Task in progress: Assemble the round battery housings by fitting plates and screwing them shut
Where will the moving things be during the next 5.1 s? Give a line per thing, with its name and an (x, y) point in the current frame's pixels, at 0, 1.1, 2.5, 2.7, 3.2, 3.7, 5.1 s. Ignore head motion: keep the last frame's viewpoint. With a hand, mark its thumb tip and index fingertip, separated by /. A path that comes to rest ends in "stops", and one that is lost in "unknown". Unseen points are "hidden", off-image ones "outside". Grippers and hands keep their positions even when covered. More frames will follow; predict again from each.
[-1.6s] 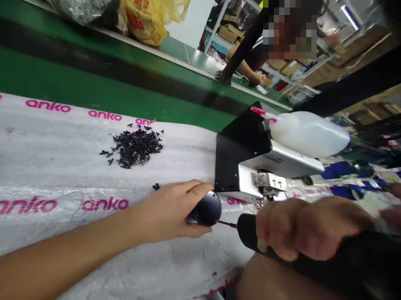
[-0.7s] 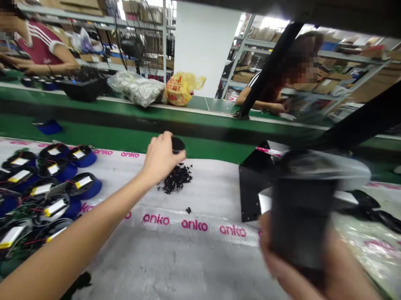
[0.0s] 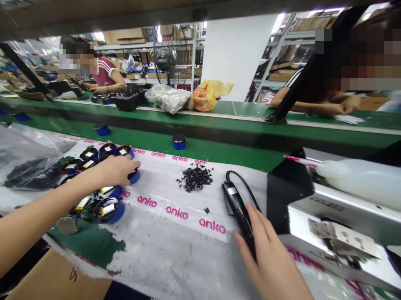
round blue battery housing: (132, 174) (225, 247) (229, 243) (227, 238) (222, 233) (222, 235) (226, 238)
round circuit board plate: hidden (221, 240) (234, 230) (238, 238) (230, 237) (229, 234) (242, 232)
left hand: (129, 181)/(137, 171) (192, 188)/(194, 191) (221, 240)/(227, 242) (216, 219)/(214, 214) (217, 216)/(216, 212) (218, 219)/(219, 216) (227, 271)/(236, 213)
right hand: (240, 230)/(246, 203) (223, 247)/(207, 224) (248, 237)/(239, 232) (243, 243)/(239, 236) (228, 249)/(226, 234) (226, 243)/(229, 233) (242, 240)/(238, 212)

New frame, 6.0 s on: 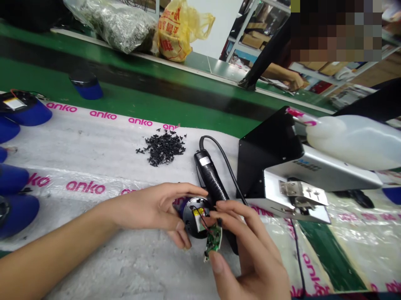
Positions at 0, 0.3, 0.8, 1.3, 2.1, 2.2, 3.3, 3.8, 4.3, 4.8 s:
round circuit board plate: (214, 238) (208, 236) (203, 224) (194, 214) (199, 216) (199, 215) hidden hidden (200, 219) (199, 222)
round black cover: hidden hidden hidden hidden hidden hidden (312, 197) outside outside (251, 242)
left hand: (196, 229)/(211, 196) (206, 208)/(208, 199) (207, 214)/(210, 207) (196, 213)/(210, 194) (198, 209)/(206, 195) (201, 211)/(207, 197) unknown
right hand: (214, 245)/(212, 217) (207, 242)/(204, 215) (207, 231)/(203, 200) (201, 229)/(193, 214) (205, 222)/(199, 208) (204, 224)/(199, 209) (317, 190)/(317, 187) outside (299, 278)/(280, 227) (232, 257)/(253, 242)

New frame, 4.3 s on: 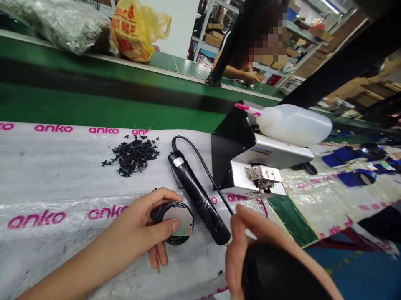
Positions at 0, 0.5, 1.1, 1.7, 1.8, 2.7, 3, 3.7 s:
black electric screwdriver: (199, 197) (199, 197) (199, 197) (199, 197) (199, 197) (201, 195) hidden outside
round blue battery housing: (174, 223) (174, 225) (173, 225) (158, 222) (158, 222) (174, 227) (191, 222) (213, 213)
round black cover: (282, 275) (221, 234) (201, 235) (174, 231) (174, 228) (179, 228) (196, 223) (217, 214)
left hand: (187, 217)/(182, 204) (183, 223)/(178, 213) (182, 222)/(179, 215) (163, 223)/(171, 211) (162, 228)/(171, 214) (192, 225)/(186, 208) (211, 222)/(202, 209) (235, 211)/(219, 202)
right hand: (259, 256)/(242, 214) (210, 252)/(217, 236) (197, 243)/(196, 208) (179, 248)/(163, 210) (179, 246)/(164, 208) (212, 222)/(208, 176) unknown

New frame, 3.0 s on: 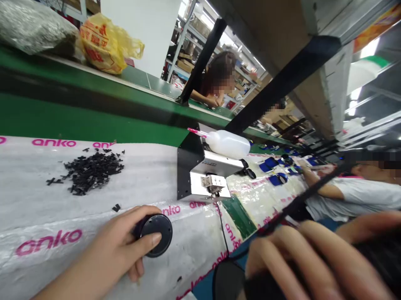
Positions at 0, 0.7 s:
black electric screwdriver: (338, 271) (300, 165)
round blue battery housing: (152, 235) (174, 222)
round black cover: (157, 235) (177, 222)
left hand: (169, 231)/(165, 220) (190, 217)/(181, 211)
right hand: (358, 297)/(358, 210) (322, 159)/(271, 142)

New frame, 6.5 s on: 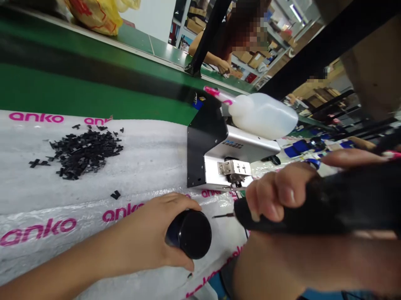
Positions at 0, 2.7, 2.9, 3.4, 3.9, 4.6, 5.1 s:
black electric screwdriver: (326, 204) (163, 181) (163, 184) stops
round blue battery housing: hidden outside (144, 232) (137, 243) (128, 259) (117, 245) (111, 251)
round circuit board plate: hidden hidden hidden hidden (116, 244) (99, 245) (98, 246)
small black plastic clip: hidden hidden hidden hidden (77, 205) (80, 230) (94, 229)
left hand: (195, 274)/(203, 215) outside (147, 261)/(163, 218) (58, 184)/(75, 181) (79, 206)/(70, 207) (82, 234)/(83, 222) (97, 235)/(94, 227)

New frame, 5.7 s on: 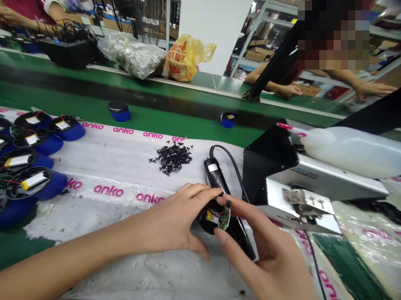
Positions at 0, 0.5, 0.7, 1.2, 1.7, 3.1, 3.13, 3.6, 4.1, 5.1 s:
round blue battery housing: (210, 217) (200, 219) (201, 221) (197, 219) (199, 216) hidden hidden (201, 220) stops
round circuit board plate: (224, 218) (216, 237) (214, 230) (200, 218) (202, 217) hidden hidden (205, 221) stops
round black cover: hidden hidden hidden hidden hidden outside outside (343, 289) (253, 262) (228, 243)
left hand: (214, 247)/(224, 189) (207, 215)/(209, 205) (207, 218)/(209, 212) (196, 212)/(208, 198) (206, 215)/(213, 199) unknown
right hand: (221, 226)/(221, 201) (216, 248)/(218, 220) (217, 242)/(214, 212) (208, 232)/(199, 216) (209, 227)/(201, 212) outside outside outside/(293, 256) (248, 279)/(242, 241) (225, 258)/(203, 244)

